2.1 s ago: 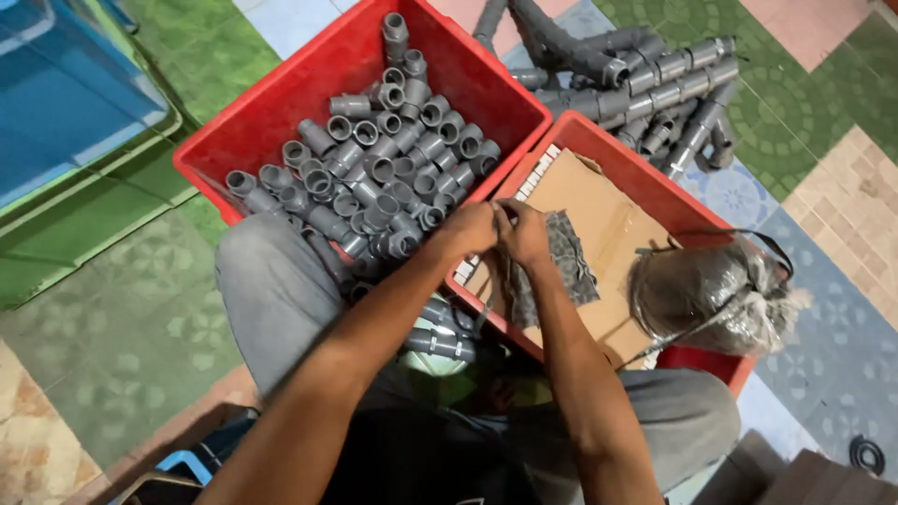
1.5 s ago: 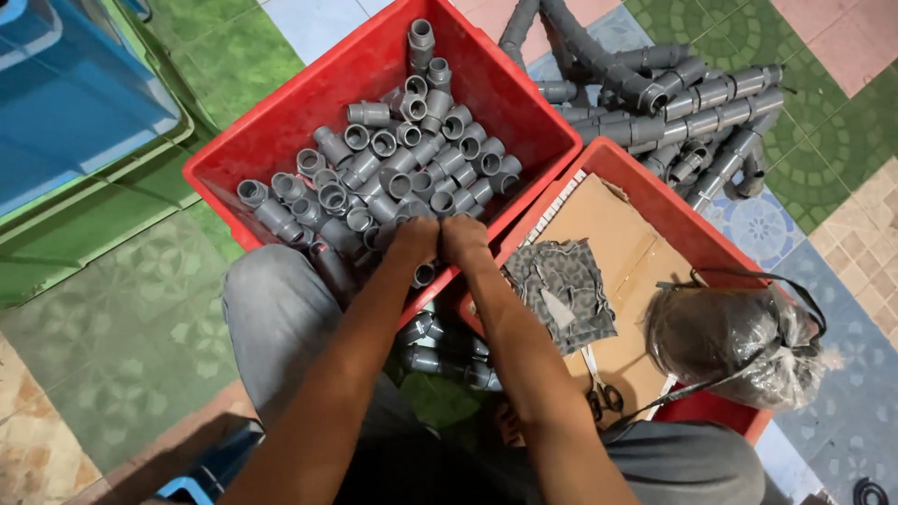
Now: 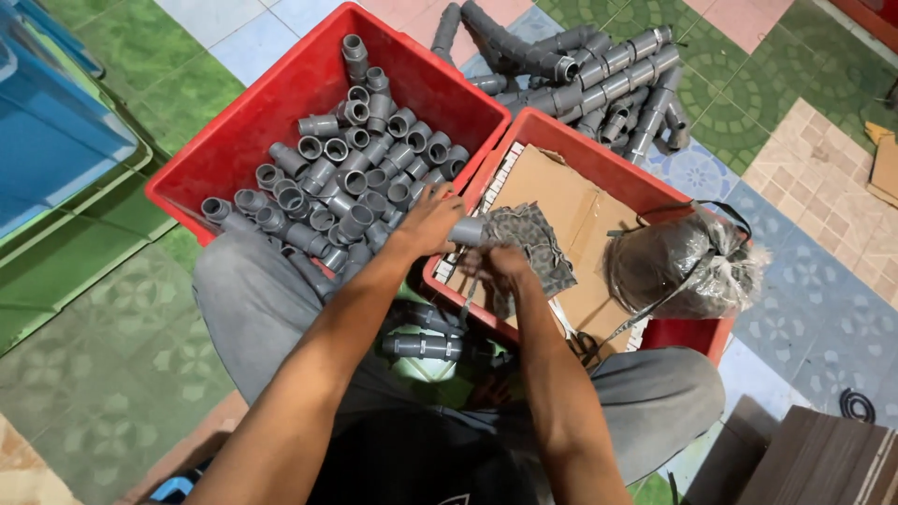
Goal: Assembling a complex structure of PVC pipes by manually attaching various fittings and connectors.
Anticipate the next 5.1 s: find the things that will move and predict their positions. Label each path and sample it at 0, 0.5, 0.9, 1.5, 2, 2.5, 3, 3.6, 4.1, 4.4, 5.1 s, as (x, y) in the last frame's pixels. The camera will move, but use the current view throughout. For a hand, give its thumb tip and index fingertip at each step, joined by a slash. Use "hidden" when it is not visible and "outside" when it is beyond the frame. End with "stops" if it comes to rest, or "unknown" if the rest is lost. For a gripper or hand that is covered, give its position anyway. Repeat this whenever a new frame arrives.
grey PVC fitting: (466, 231) (465, 220) (466, 217) (479, 229) (484, 240) (478, 272) (443, 309) hidden hidden hidden hidden
thin dark strap: (467, 297) (510, 313) (511, 313) (515, 302) (509, 320) (488, 227) (477, 249) (492, 309) (489, 278) (487, 300) (487, 311)
left hand: (452, 246)/(459, 218) (452, 235)/(461, 204) (453, 234)/(460, 202) (462, 245)/(473, 214) (476, 263)/(484, 218) (482, 209)/(478, 204) (515, 173)/(508, 179) (462, 229)/(457, 226) (495, 285)/(481, 288) (482, 286)/(472, 278) (488, 284)/(478, 274)
right hand: (478, 249)/(469, 254) (516, 239)/(514, 233) (524, 246)/(524, 241) (509, 229)/(512, 226) (504, 212)/(515, 226) (487, 272)/(481, 275) (477, 262)/(475, 242) (500, 263)/(506, 281) (493, 248)/(496, 256) (492, 282)/(498, 251) (522, 240)/(531, 231)

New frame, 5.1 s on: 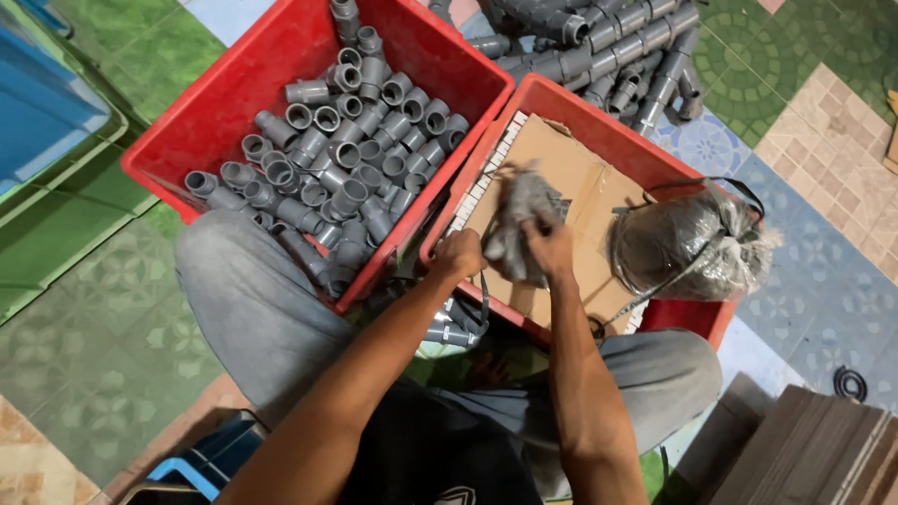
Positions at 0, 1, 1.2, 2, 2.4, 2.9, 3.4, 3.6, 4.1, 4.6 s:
grey PVC fitting: hidden hidden hidden (447, 186) (465, 193) (451, 183) (440, 178) (443, 180) (439, 183) (459, 203)
thin dark strap: (484, 292) hidden hidden (485, 296) (510, 273) (524, 281) (514, 288) stops
left hand: (485, 264)/(475, 253) (343, 214)/(341, 201) (337, 214)/(338, 205) (437, 203)/(444, 166) (459, 208)/(465, 174) (437, 196)/(448, 162) (429, 193)/(437, 158) (427, 193)/(439, 160) (420, 193)/(435, 162) (442, 218)/(462, 181)
right hand: (522, 218)/(531, 208) (363, 211)/(337, 180) (359, 220)/(345, 187) (478, 272)/(475, 271) (546, 200)/(539, 203) (531, 232)/(528, 222) (522, 245)/(514, 233) (525, 239)/(519, 228) (527, 237)/(523, 226) (505, 240)/(502, 228)

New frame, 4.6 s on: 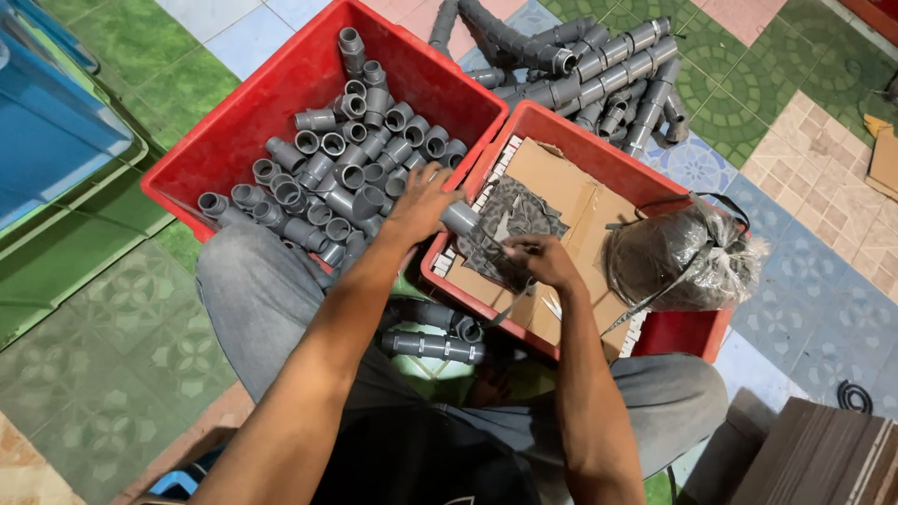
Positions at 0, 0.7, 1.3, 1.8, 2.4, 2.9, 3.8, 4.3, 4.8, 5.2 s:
grey leopard-print cloth: (514, 227) (514, 227) (514, 227) (514, 227) (514, 227) (514, 227) (516, 227) (565, 231) (517, 236) (523, 239)
grey PVC fitting: (460, 219) (441, 205) (475, 231) (488, 241) (481, 291) (474, 331) stops
thin dark strap: (516, 296) (517, 310) (508, 304) (505, 315) (494, 225) (491, 279) (466, 294) (481, 259) (476, 287) (477, 284)
left hand: (444, 233)/(463, 198) (432, 219)/(443, 185) (461, 246)/(482, 212) (457, 236)/(453, 221) (496, 183)/(495, 183) (487, 204)/(483, 177) (468, 265)/(461, 273) (469, 274)/(464, 273) (472, 271)/(463, 268) (446, 218)/(451, 213)
right hand: (504, 253)/(502, 241) (513, 262)/(507, 262) (491, 241)/(492, 236) (491, 254)/(493, 251) (481, 281)/(472, 264) (480, 271)/(492, 288) (500, 280)/(499, 247) (547, 242)/(555, 240) (481, 255)/(490, 247) (475, 209)/(483, 213)

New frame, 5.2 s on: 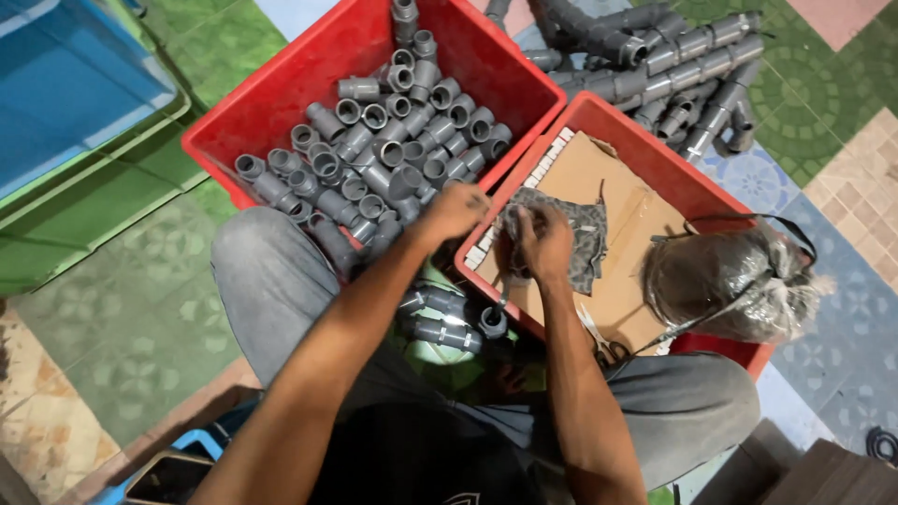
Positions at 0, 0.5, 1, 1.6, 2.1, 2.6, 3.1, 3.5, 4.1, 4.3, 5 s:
grey PVC fitting: hidden hidden hidden (456, 213) (531, 252) (530, 259) (514, 236) (510, 233) (514, 245) (530, 269) (541, 275)
thin dark strap: (505, 281) (513, 282) (511, 282) (508, 283) (515, 296) (549, 316) (564, 330) (570, 329) (563, 327) (551, 336) (550, 333)
left hand: (487, 213)/(492, 208) (400, 234)/(397, 225) (386, 217)/(386, 217) (448, 230)/(453, 190) (511, 260)/(522, 217) (514, 268)/(530, 231) (497, 245)/(512, 214) (488, 241)/(508, 211) (493, 254)/(515, 218) (499, 270)/(521, 236) (492, 268)/(507, 237)
right hand: (520, 207)/(527, 212) (414, 227)/(418, 220) (392, 215)/(414, 201) (493, 217)/(510, 240) (523, 267)/(517, 272) (591, 258)/(583, 275) (604, 264)/(598, 258) (578, 274)/(571, 267) (551, 274)/(553, 255) (527, 285)/(543, 247) (529, 277)/(544, 263)

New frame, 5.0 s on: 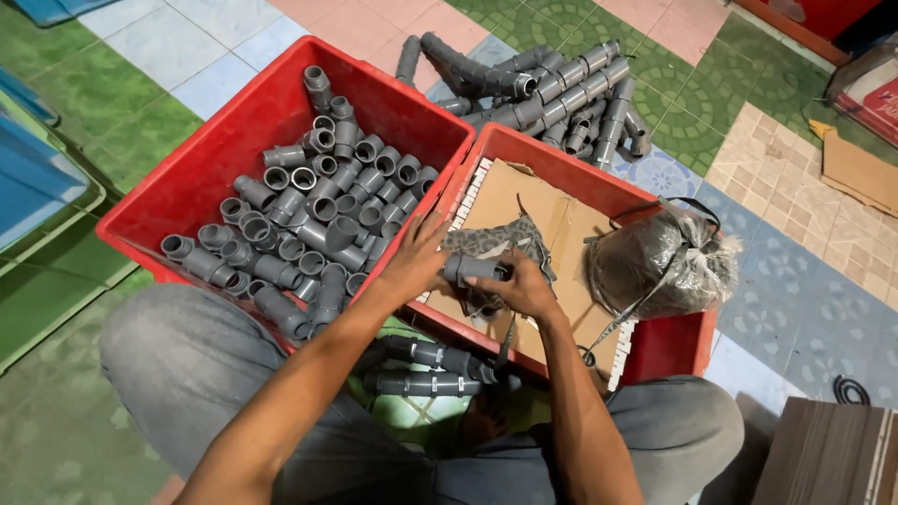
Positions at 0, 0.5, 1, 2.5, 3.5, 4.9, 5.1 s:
grey PVC fitting: (474, 269) (457, 321) (461, 340) stops
thin dark strap: (508, 337) (467, 266) (484, 301) (456, 300) (471, 264) (455, 306) (463, 307)
left hand: (440, 287)/(448, 254) (465, 239)/(467, 237) (457, 233)/(443, 200) (469, 289)/(465, 309) (463, 289)/(455, 286) (436, 253)/(436, 246) (347, 249)/(341, 253)
right hand: (472, 283)/(486, 270) (466, 306)/(464, 277) (467, 307)/(479, 325) (485, 249)/(485, 283) (517, 252)/(524, 238) (434, 242)/(439, 238) (364, 245)/(367, 237)

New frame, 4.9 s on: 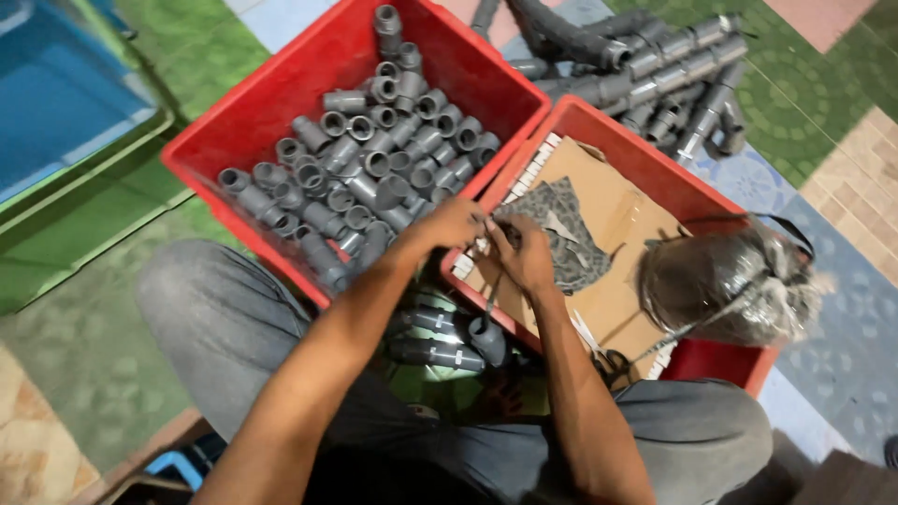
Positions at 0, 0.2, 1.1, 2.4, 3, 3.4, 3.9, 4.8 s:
grey PVC fitting: hidden hidden (352, 237) (479, 210) (500, 224) (502, 223) (503, 218) (540, 259)
thin dark strap: (495, 288) (504, 291) (535, 302) (485, 293) (537, 318) (554, 335) (559, 340) (550, 338)
left hand: (485, 230)/(486, 222) (395, 209)/(388, 212) (364, 222)/(349, 227) (473, 230)/(490, 193) (491, 244)/(515, 211) (492, 240)/(515, 209) (492, 234)/(512, 202) (500, 248)/(497, 248)
right hand: (487, 221)/(493, 216) (414, 211)/(418, 203) (367, 222)/(362, 209) (488, 271)/(499, 279) (555, 262)/(552, 259) (572, 281)/(566, 271) (568, 292)/(561, 293) (546, 267)/(545, 288)

